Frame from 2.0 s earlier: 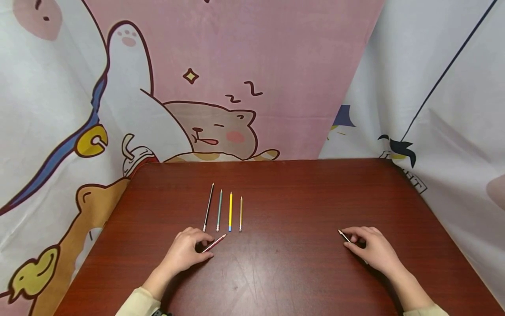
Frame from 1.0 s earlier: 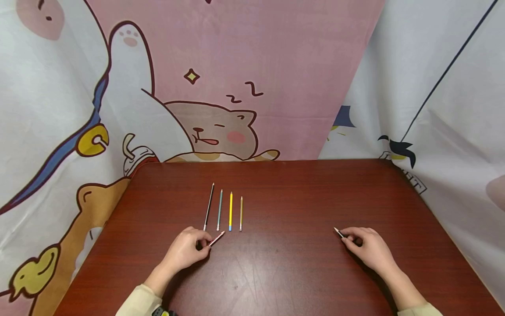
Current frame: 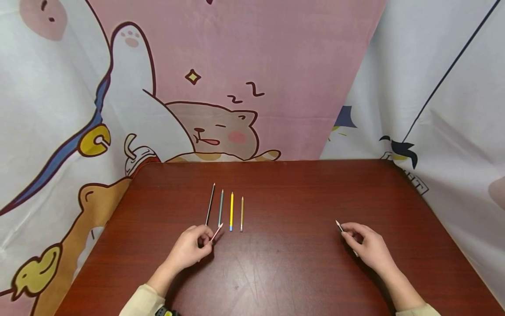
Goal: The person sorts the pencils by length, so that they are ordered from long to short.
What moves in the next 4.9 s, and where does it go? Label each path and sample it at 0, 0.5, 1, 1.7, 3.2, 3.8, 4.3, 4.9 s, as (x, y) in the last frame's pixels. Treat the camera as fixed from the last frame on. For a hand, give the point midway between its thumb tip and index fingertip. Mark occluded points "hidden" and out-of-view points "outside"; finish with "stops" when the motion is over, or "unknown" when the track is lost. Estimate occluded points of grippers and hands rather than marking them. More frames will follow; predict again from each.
pink pencil: (212, 239) (220, 237) (231, 228) (244, 217) (253, 216) stops
short black pencil: (346, 237) (337, 235) (325, 233) (302, 229) (284, 224) (273, 218) (269, 217) (266, 216)
left hand: (215, 243) (225, 239) (236, 229) (249, 217) (258, 215) (258, 213) (259, 213) (255, 211)
right hand: (350, 232) (342, 229) (329, 228) (307, 225) (288, 219) (278, 214) (273, 211) (271, 211)

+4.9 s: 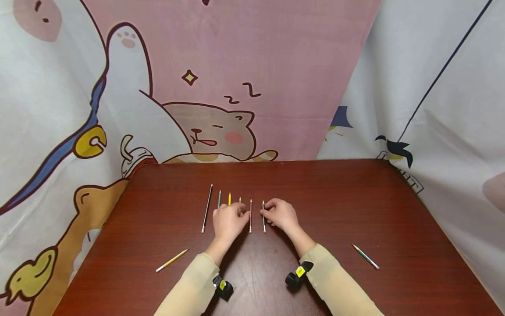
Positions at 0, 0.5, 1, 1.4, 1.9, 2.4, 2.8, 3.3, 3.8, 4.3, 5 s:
left hand: (253, 211) (249, 212) (245, 218) (244, 223) (242, 229) (238, 240) (227, 242) (203, 243) (186, 250) (181, 254) (182, 253)
right hand: (269, 211) (267, 211) (267, 211) (269, 212) (276, 219) (285, 228) (301, 235) (329, 241) (352, 243) (367, 248) (369, 254)

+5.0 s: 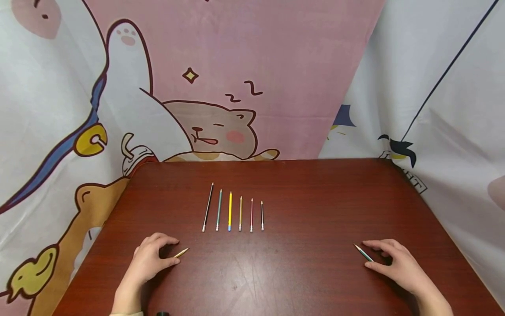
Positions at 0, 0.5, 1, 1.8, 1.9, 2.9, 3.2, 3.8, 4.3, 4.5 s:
short yellow pencil: (174, 257) (173, 251) (173, 251) (173, 248) (176, 246) (196, 238) (206, 234) (230, 231) (245, 229) (251, 227)
short teal pencil: (367, 256) (367, 254) (368, 250) (366, 245) (364, 243) (342, 237) (334, 235) (318, 233) (308, 230) (304, 231)
left hand: (183, 253) (183, 250) (182, 250) (183, 246) (185, 244) (204, 233) (213, 230) (236, 227) (252, 223) (259, 221)
right hand: (371, 254) (372, 251) (372, 250) (369, 243) (367, 242) (347, 234) (339, 233) (322, 232) (314, 230) (308, 230)

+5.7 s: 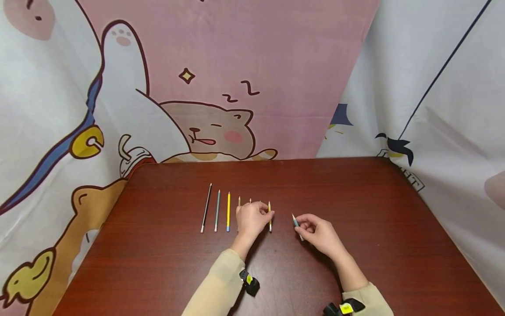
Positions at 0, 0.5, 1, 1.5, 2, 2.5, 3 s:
short teal pencil: (297, 227) (296, 226) (290, 220) (286, 216) stops
left hand: (277, 211) (278, 212) (279, 212) (278, 210) (273, 216) (269, 222) (260, 226)
right hand: (302, 227) (300, 226) (294, 220) (291, 216) stops

